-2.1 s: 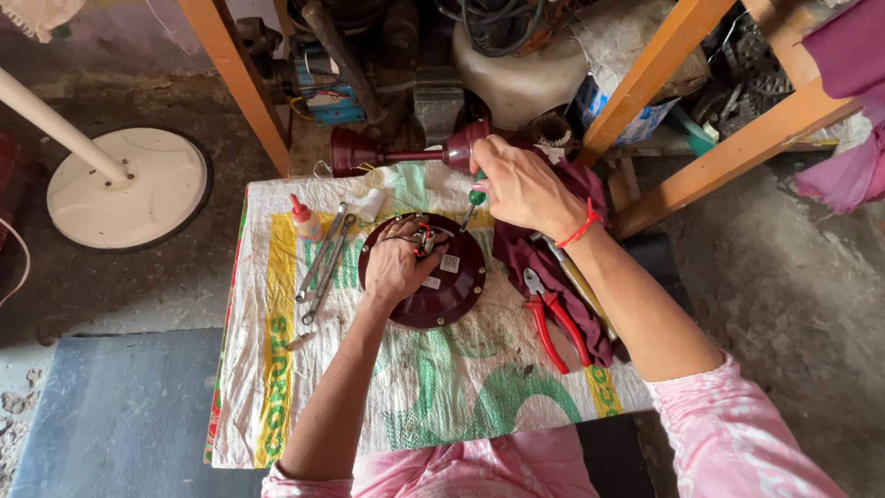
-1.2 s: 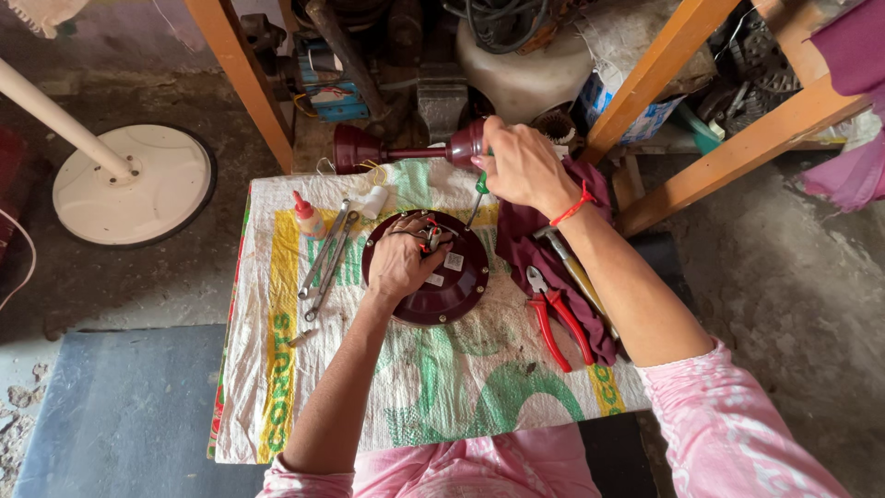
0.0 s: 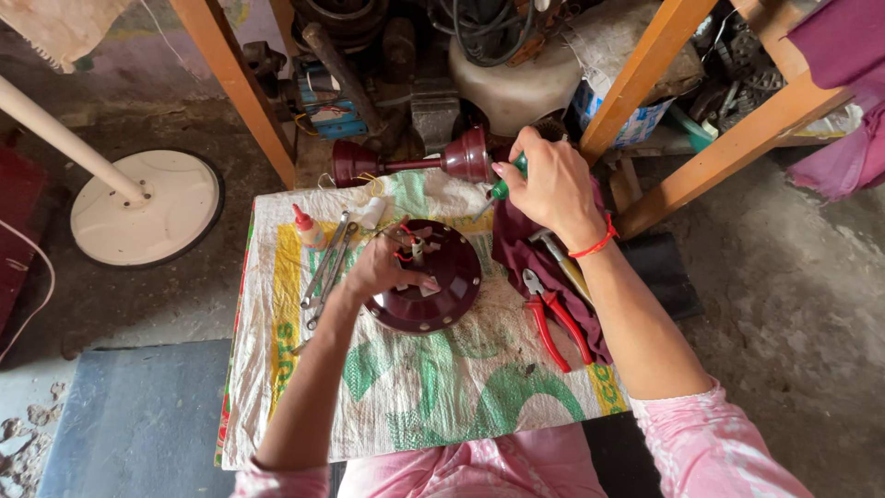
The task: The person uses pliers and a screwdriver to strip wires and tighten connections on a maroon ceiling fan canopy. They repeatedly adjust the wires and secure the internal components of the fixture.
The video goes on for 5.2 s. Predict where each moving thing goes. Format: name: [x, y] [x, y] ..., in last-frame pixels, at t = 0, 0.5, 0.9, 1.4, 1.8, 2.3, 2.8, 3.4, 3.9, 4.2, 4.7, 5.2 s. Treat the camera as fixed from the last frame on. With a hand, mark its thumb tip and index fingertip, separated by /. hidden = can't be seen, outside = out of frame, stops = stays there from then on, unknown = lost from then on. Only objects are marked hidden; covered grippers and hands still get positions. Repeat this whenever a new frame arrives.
round maroon fan motor housing: [420, 275] [415, 273] [416, 271] [413, 273] [414, 272] [414, 271] [412, 269] [413, 271] [416, 270] [418, 266] [421, 261] [445, 244]
green-handled screwdriver: [498, 192] [464, 190] [479, 209] [477, 211] [479, 213] [476, 212] [473, 207] [475, 206] [522, 183] [515, 218] [507, 214] [507, 214]
left hand: [434, 284]/[420, 228] [443, 259]/[402, 240] [442, 268]/[427, 242] [442, 270]/[430, 245] [442, 269]/[428, 249] [441, 267]/[426, 250] [441, 266]/[427, 248] [440, 265]/[428, 246] [443, 253]/[415, 219] [435, 233]/[399, 212] [436, 236]/[381, 217] [407, 224]/[418, 209]
right hand: [494, 166]/[516, 160] [467, 175]/[483, 158] [489, 194]/[491, 180] [488, 195]/[489, 183] [486, 198]/[487, 185] [481, 200]/[485, 187] [492, 195]/[481, 180] [479, 185]/[495, 169] [542, 151]/[558, 171] [523, 183]/[537, 195] [472, 274]/[464, 297] [441, 297]/[482, 232]

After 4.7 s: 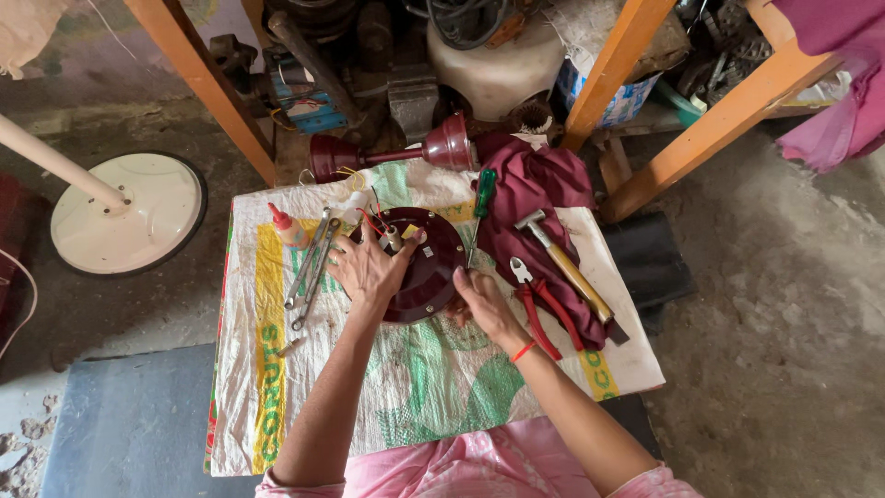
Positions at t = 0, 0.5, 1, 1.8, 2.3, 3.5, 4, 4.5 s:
round maroon fan motor housing: [407, 264] [425, 247] [399, 267] [388, 263] stops
wooden-handled hammer: [567, 268] [567, 268] [568, 272] [481, 299] [458, 308] stops
left hand: [420, 238]/[365, 221] [388, 227]/[400, 211] [376, 260]/[397, 249] [370, 261]/[392, 248] stops
right hand: [458, 274]/[451, 298] [419, 302]/[458, 234] [547, 268]/[561, 257] [482, 270]/[473, 284] [446, 288]/[441, 302] [450, 275]/[448, 293] [453, 289]/[449, 303] [455, 282]/[453, 295]

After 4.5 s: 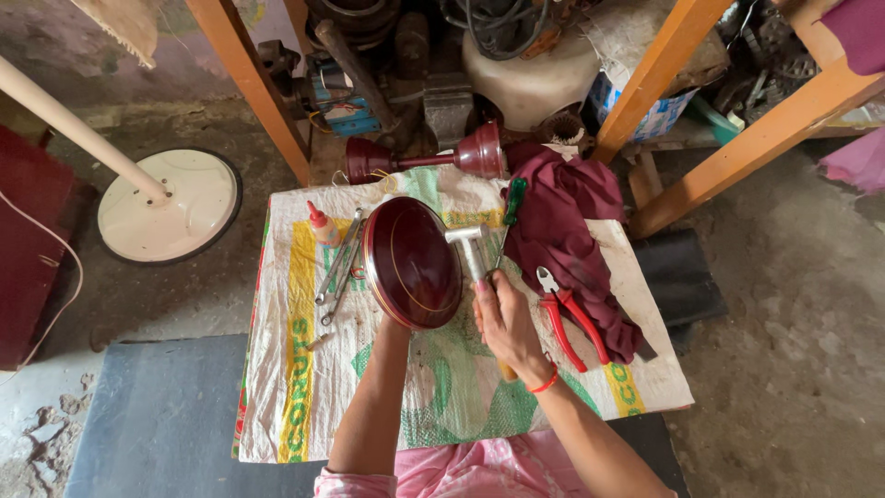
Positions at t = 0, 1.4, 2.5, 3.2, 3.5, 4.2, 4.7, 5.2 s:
round maroon fan motor housing: [412, 263] [439, 255] [432, 280] [427, 284] stops
wooden-handled hammer: [487, 302] [508, 241] stops
left hand: [394, 258]/[414, 245] [406, 250]/[433, 241] [460, 260]/[419, 228] [462, 275]/[422, 233] [462, 278]/[425, 232] [462, 275]/[428, 233] [462, 273]/[435, 235] [454, 264]/[427, 237]
right hand: [480, 282]/[477, 296] [452, 318]/[475, 245] [509, 211]/[527, 209] [543, 155]/[538, 187] [522, 141]/[513, 182] [510, 143]/[497, 179] [483, 169]/[482, 199] [499, 158]/[502, 193]

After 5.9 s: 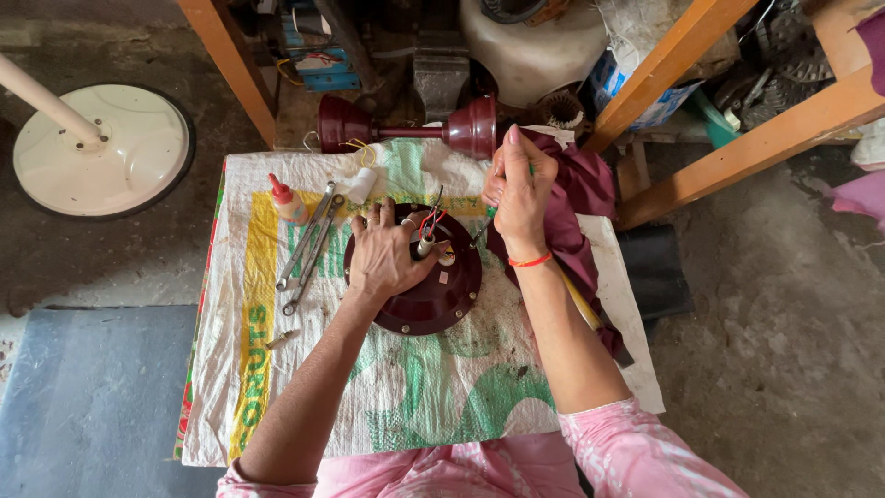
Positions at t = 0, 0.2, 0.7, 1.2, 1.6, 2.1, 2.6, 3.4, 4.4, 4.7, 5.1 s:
green-handled screwdriver: [492, 212] [493, 209] [510, 197] [517, 242] [521, 227] [500, 214] [500, 212] [512, 212] [501, 221] stops
left hand: [446, 247]/[420, 208] [446, 248]/[421, 208] [441, 235]/[385, 209] [450, 243]/[406, 200] [456, 250]/[388, 205] [458, 245]/[407, 203] [456, 242]/[411, 203] [437, 252]/[399, 203] [447, 240]/[407, 200] [446, 247]/[405, 201] [443, 250]/[402, 205]
right hand: [520, 130]/[508, 174] [530, 127]/[513, 170] [572, 116]/[540, 154] [554, 148]/[528, 196] [573, 139]/[543, 181] [538, 131]/[513, 172] [494, 168]/[478, 172] [537, 144]/[531, 149] [515, 182]/[495, 194] [528, 165]/[518, 173] [538, 153]/[530, 157]

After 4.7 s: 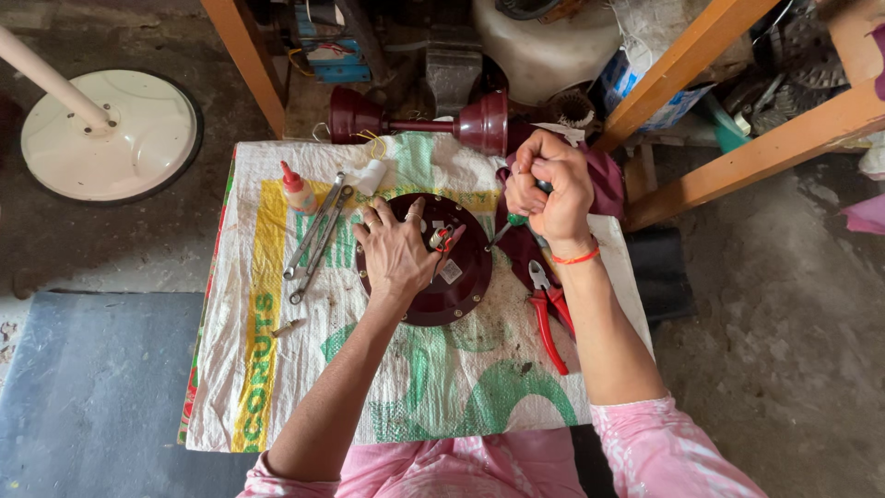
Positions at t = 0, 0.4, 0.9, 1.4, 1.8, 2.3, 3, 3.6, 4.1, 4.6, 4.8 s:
green-handled screwdriver: [516, 219] [516, 213] [549, 202] [540, 232] [524, 232] [519, 230] [516, 231] [516, 239] [528, 224] [528, 225] [527, 234]
left hand: [453, 242]/[414, 195] [451, 245]/[411, 199] [442, 252]/[365, 230] [475, 262]/[411, 194] [475, 244]/[422, 195] [476, 243]/[422, 195] [475, 242]/[423, 194] [465, 238]/[423, 199] [468, 239]/[419, 199] [458, 230]/[414, 201] [460, 233]/[420, 203]
right hand: [540, 162]/[530, 169] [550, 151]/[542, 154] [609, 139]/[606, 139] [594, 140]/[566, 161] [569, 146]/[540, 170] [564, 148]/[535, 173] [546, 148]/[522, 174] [514, 175]/[500, 195] [567, 145]/[548, 164] [550, 148]/[525, 172] [524, 188]/[494, 179]

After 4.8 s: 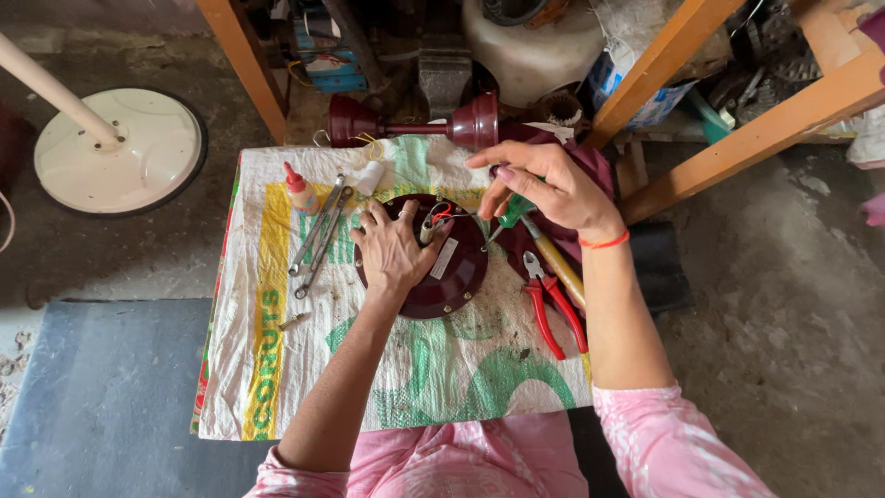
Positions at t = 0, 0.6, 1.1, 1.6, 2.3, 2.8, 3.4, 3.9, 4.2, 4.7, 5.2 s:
green-handled screwdriver: [509, 216] [493, 217] [505, 214] [507, 209] [509, 205] [548, 215] [455, 197] stops
left hand: [452, 226]/[413, 200] [457, 232]/[416, 198] [458, 230]/[413, 201] [455, 227]/[415, 198] [459, 233]/[411, 197] [459, 270]/[408, 195] [367, 234]/[362, 220] stops
right hand: [506, 174]/[478, 168] [512, 160]/[497, 189] [563, 138]/[539, 166] [502, 181]/[478, 198] [559, 132]/[532, 165] [558, 139]/[555, 160] [422, 245]/[407, 232] [403, 248]/[441, 208] [428, 261]/[451, 192] [440, 247]/[452, 180] [429, 249]/[410, 214]

